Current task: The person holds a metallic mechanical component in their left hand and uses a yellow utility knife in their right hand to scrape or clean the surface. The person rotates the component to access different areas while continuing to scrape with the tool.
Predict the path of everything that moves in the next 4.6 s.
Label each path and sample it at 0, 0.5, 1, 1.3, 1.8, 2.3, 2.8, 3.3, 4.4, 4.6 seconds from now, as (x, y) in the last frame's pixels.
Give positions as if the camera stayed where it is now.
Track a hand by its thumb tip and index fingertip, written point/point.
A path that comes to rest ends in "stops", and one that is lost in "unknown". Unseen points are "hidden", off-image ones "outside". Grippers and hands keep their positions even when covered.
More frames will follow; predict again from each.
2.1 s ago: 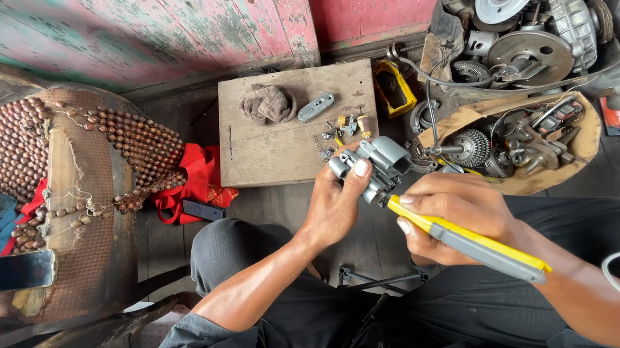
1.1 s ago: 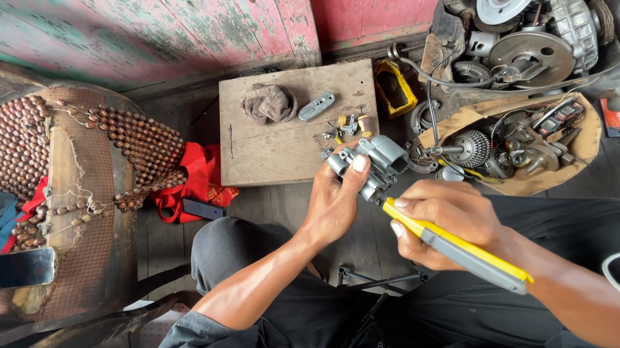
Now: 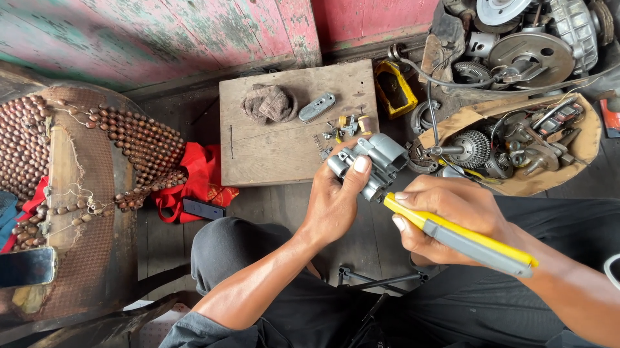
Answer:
silver metal carburetor body: (371, 165) (371, 162) (368, 162) (367, 162) (368, 161) (368, 161) (368, 161) (367, 161) (364, 154) (362, 158)
left hand: (361, 157)/(371, 135) (361, 158)/(369, 129) (355, 159)/(365, 125) (354, 159)/(364, 128) (355, 161)/(364, 127) (355, 159)/(362, 125) (355, 161)/(362, 126) (357, 162)/(362, 125) (352, 169)/(355, 124) (343, 171)/(356, 130)

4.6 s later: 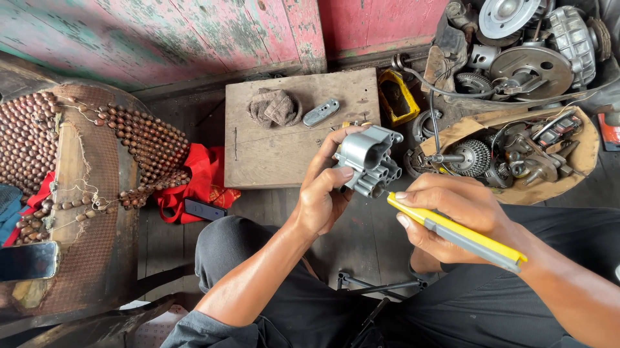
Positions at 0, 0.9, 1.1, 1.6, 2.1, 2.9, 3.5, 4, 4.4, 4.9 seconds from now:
yellow and gray utility knife: (455, 231) (451, 236) (449, 234) (445, 237) (445, 235) stops
left hand: (350, 171)/(364, 132) (362, 154)/(366, 137) (365, 153)/(368, 139) (366, 155)/(368, 140) (367, 155)/(369, 140) (368, 155)/(369, 141) (370, 156)/(371, 143) stops

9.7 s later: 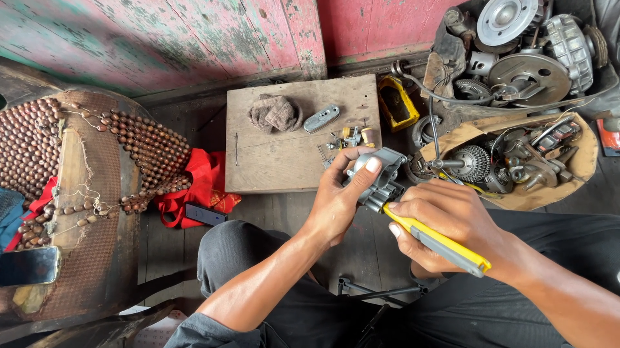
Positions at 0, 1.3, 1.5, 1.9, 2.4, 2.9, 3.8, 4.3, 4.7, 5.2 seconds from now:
left hand: (374, 164)/(376, 154) (374, 165)/(374, 152) (374, 165)/(374, 152) (374, 166)/(372, 151) (371, 162)/(372, 151) (373, 164)/(372, 153) (374, 165)/(371, 151) (372, 164)/(372, 153) (372, 163)/(370, 153) (361, 157)/(366, 150)

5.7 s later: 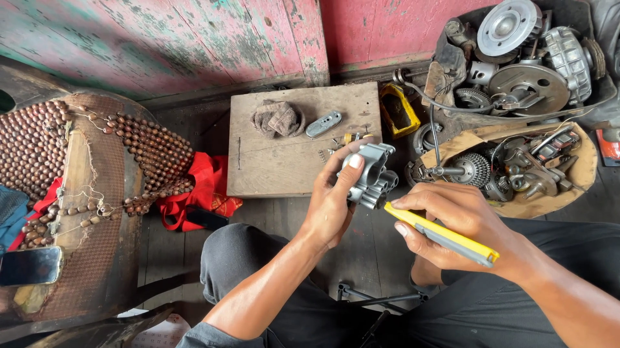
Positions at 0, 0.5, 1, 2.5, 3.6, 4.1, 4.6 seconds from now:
silver metal carburetor body: (369, 174) (383, 169) (379, 166) (373, 169) stops
yellow and gray utility knife: (441, 234) (460, 226) (459, 229) (439, 228) (437, 229) (436, 228) (430, 230)
left hand: (360, 159)/(370, 143) (371, 153)/(378, 137) (358, 145)/(374, 136) (359, 149)/(371, 141) (366, 149)/(371, 134) stops
right hand: (399, 226)/(395, 206) (412, 219)/(407, 198) (413, 219)/(416, 201) (401, 220)/(405, 203) (400, 218)/(397, 208) (398, 220)/(396, 207) (395, 223)/(392, 208)

